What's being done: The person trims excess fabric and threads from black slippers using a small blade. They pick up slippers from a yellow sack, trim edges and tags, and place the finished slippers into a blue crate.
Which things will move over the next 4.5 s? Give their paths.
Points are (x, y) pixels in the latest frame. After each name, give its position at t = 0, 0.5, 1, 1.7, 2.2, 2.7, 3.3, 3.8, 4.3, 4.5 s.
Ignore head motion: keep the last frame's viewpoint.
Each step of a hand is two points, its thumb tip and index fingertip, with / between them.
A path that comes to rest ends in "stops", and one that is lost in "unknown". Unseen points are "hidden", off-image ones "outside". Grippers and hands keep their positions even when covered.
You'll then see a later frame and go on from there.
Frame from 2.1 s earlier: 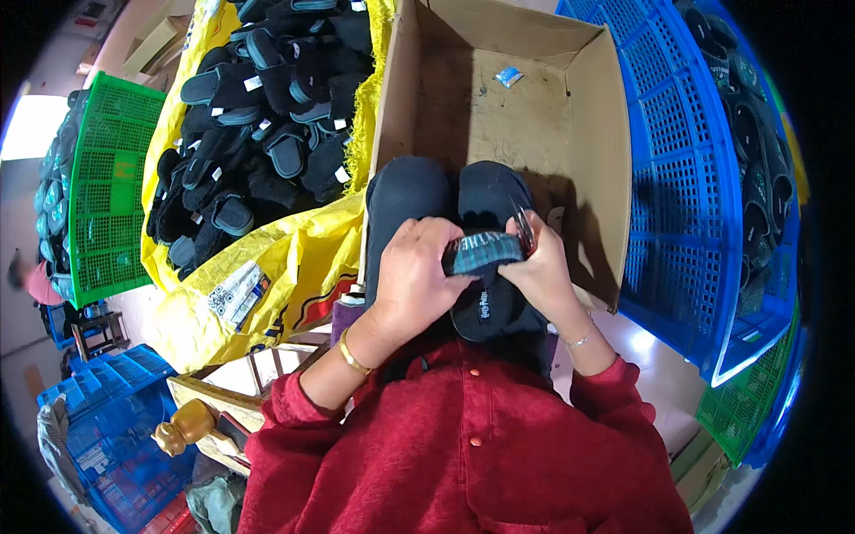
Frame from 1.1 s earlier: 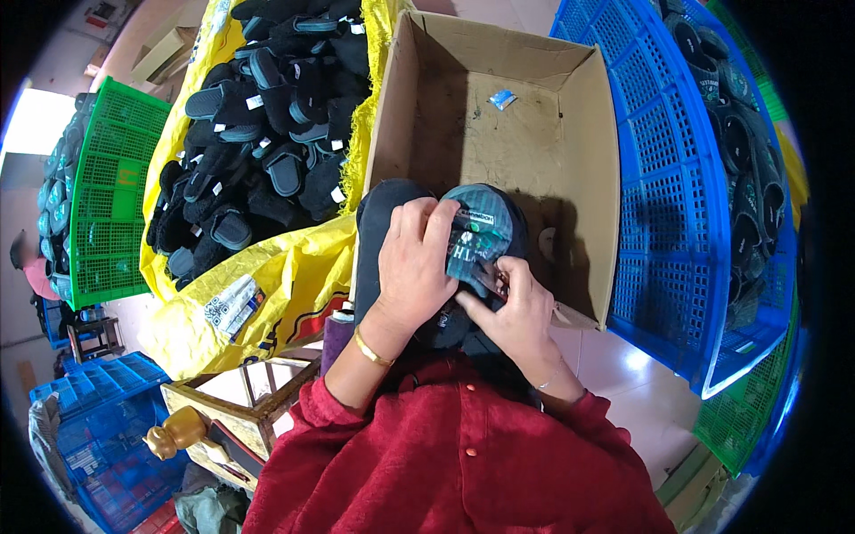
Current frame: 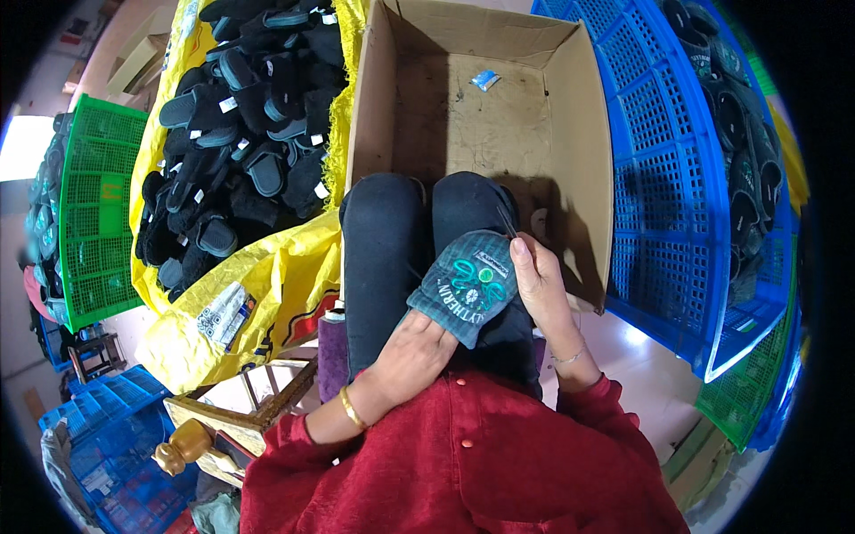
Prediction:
green plaid slipper: (458, 294) (471, 278) (471, 292) (464, 298) (463, 300) (461, 296) (473, 272) (483, 270) (486, 256) (478, 254)
small metal thread snips: (510, 227) (530, 222) (516, 215) (514, 233) (520, 237) (523, 238) (587, 226) (590, 230) (583, 220) (584, 217)
left hand: (451, 341)/(470, 312) (504, 292)/(522, 258) (503, 307)/(524, 277) (487, 320)/(512, 292) (489, 318)/(510, 289) (491, 314)/(513, 280) (421, 301)/(401, 245) (439, 294)/(423, 259) (412, 259)/(412, 256) (350, 232)/(359, 226)
right hand: (513, 239)/(506, 253) (532, 231)/(505, 245) (522, 221)/(505, 248) (518, 239)/(513, 268) (513, 244)/(505, 263) (507, 247)/(507, 266) (583, 225)/(555, 237) (583, 235)/(563, 241) (571, 224)/(555, 239) (574, 218)/(558, 235)

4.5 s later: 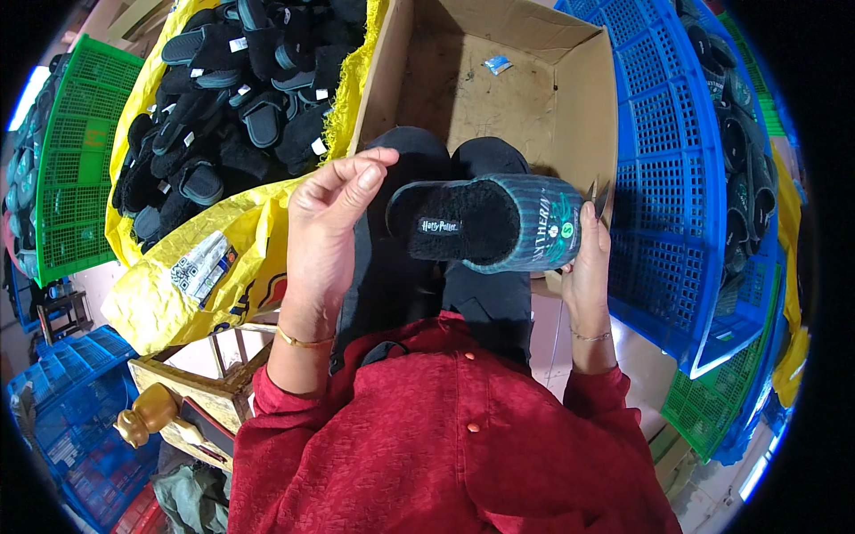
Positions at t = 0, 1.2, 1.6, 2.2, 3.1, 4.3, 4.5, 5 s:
green plaid slipper: (488, 223) (532, 207) (529, 212) hidden hidden hidden hidden hidden
small metal thread snips: (597, 200) (644, 214) (615, 221) hidden (503, 199) (512, 201) (530, 178) (547, 217)
black fuzzy inside-out slipper: hidden hidden hidden hidden (317, 204) (299, 151) (278, 161) (415, 256)
left hand: (375, 171)/(384, 167) (429, 94)/(426, 80) (449, 145)/(461, 124) (386, 172)/(399, 173) (328, 264)/(330, 260) (283, 192)/(270, 180) (257, 192)/(242, 168) (346, 308)/(336, 251)
right hand: (588, 200)/(569, 215) (638, 224)/(617, 203) (610, 230)/(599, 236) unknown

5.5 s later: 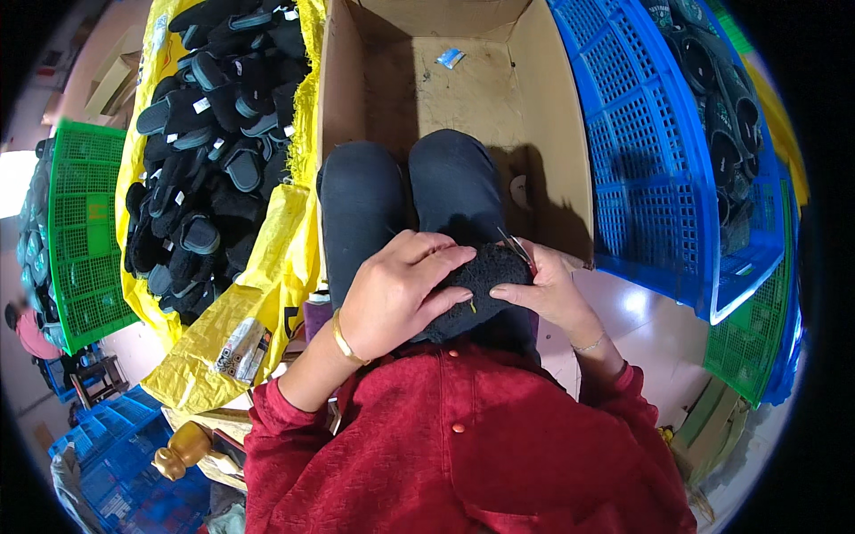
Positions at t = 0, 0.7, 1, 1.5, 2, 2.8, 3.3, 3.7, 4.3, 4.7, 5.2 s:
small metal thread snips: (518, 250) (525, 238) (511, 255) (534, 244) (512, 201) (489, 182) (481, 186) (459, 189) (494, 144) (447, 159) (442, 161)
black fuzzy inside-out slipper: (465, 291) (464, 291) (465, 296) (467, 286) (447, 267) (393, 244) (419, 245) (433, 255) (441, 256) (432, 258) (420, 254)
left hand: (460, 293)/(467, 256) (463, 230)/(464, 238) (470, 236)/(471, 241) (438, 201)/(450, 196) (436, 225)/(439, 205) (360, 174)/(415, 174) (378, 171)/(427, 170) (398, 189)/(429, 177) (415, 188)/(453, 195) (429, 215)/(412, 183) (383, 174)/(376, 185)
right hand: (491, 295)/(488, 255) (528, 250)/(538, 244) (509, 269)/(536, 262) (520, 267)/(527, 248) (489, 230)/(498, 217) (467, 202)/(466, 206) (434, 207)/(460, 168) (447, 198)/(464, 186) (474, 159)/(456, 153) (430, 164)/(428, 171) (442, 174)/(455, 172)

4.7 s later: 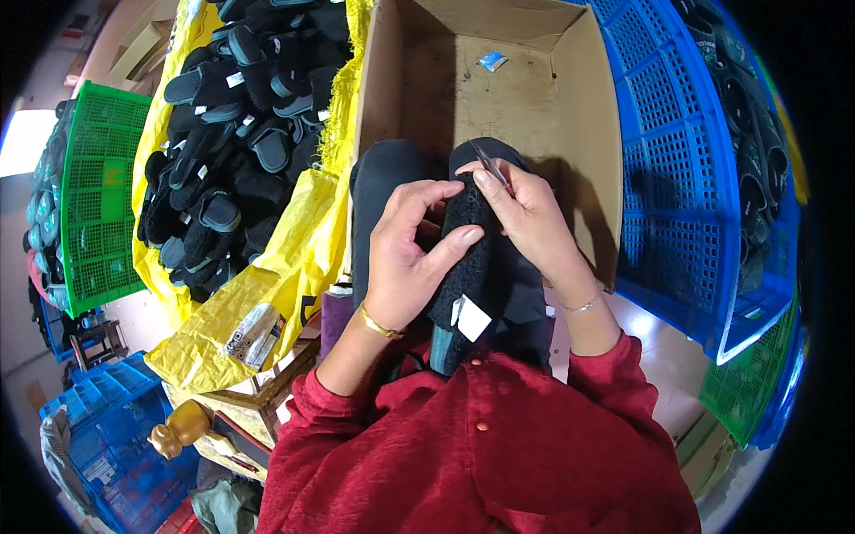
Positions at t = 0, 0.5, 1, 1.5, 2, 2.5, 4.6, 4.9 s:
small metal thread snips: (492, 170) (487, 172) (462, 188) (450, 173) (451, 172) (476, 196) (474, 221) (476, 218)
left hand: (470, 226)/(456, 191) (427, 177)/(417, 187) (415, 170)/(416, 180) (418, 229)/(410, 222) (428, 227)/(418, 218) (411, 219)/(410, 218) (420, 232)/(412, 220) (422, 225)/(415, 218)
right hand: (475, 174)/(470, 179) (487, 186)/(497, 183) (461, 203)/(501, 194) (442, 185)/(455, 160) (441, 183)/(454, 161) (471, 208)/(492, 194) (470, 242)/(515, 228) (472, 238)/(516, 224)

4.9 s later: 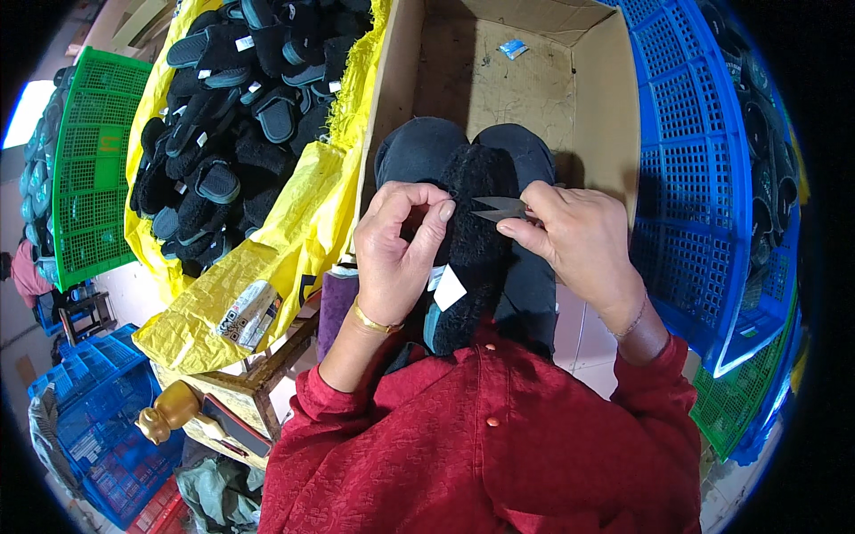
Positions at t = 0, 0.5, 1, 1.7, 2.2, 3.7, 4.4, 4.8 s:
small metal thread snips: (505, 208) (495, 207) (500, 205) (489, 203) (508, 191) (656, 270) (636, 283) (645, 267)
black fuzzy inside-out slipper: (473, 248) (473, 249) (473, 247) (474, 250) (473, 247) (554, 263) (581, 257) (565, 247)
left hand: (446, 210)/(439, 202) (439, 197)/(441, 197) (450, 207)/(443, 204) (455, 206)/(443, 205) (413, 192)/(419, 197) outside (601, 241)/(605, 215) (560, 109)/(544, 80)
right hand: (500, 229)/(545, 219) (491, 228)/(539, 219) (497, 226)/(544, 217) (485, 224)/(530, 211) (503, 211)/(539, 200) (631, 291)/(633, 262) (610, 285)/(627, 258) (628, 276)/(637, 245)

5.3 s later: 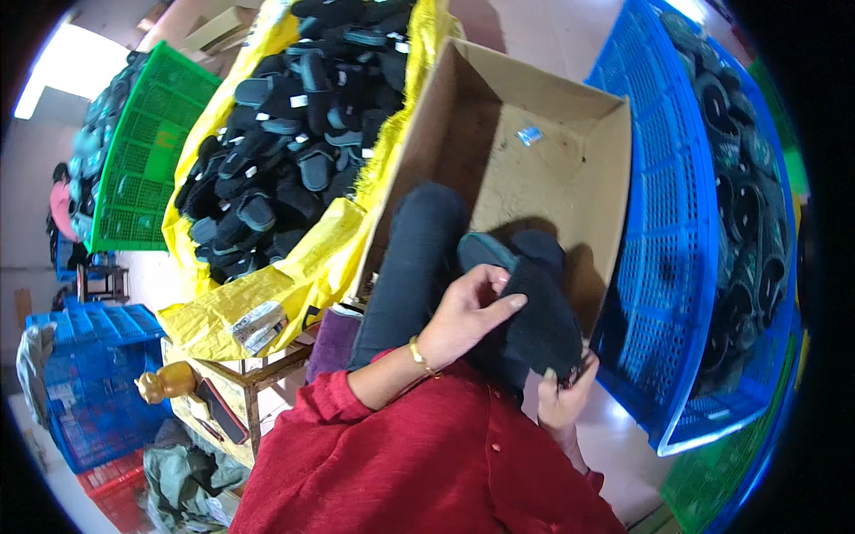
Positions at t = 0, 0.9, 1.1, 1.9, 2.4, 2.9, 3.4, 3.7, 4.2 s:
small metal thread snips: (577, 371) (520, 288) (495, 282) (485, 256) (493, 253) (509, 246) (523, 257) (517, 260) (502, 259)
black fuzzy inside-out slipper: (530, 304) (472, 298) (458, 295) (446, 287) (453, 287) (459, 286) (469, 275) (473, 288) (464, 290)
left hand: (522, 299)/(506, 289) (484, 265)/(485, 271) (455, 279)/(431, 273) (414, 327)/(432, 279) (432, 326)/(435, 284) (448, 308)/(442, 277) (457, 297)/(447, 260) (451, 314)/(447, 283) (441, 315)/(428, 299)
right hand: (544, 373)/(574, 343) (481, 300)/(503, 280) (460, 297)/(475, 279) (451, 285)/(456, 266) (456, 282)/(462, 269) (476, 271)/(485, 248) (488, 259)/(484, 244) (484, 292)/(489, 264) (460, 303)/(472, 272)

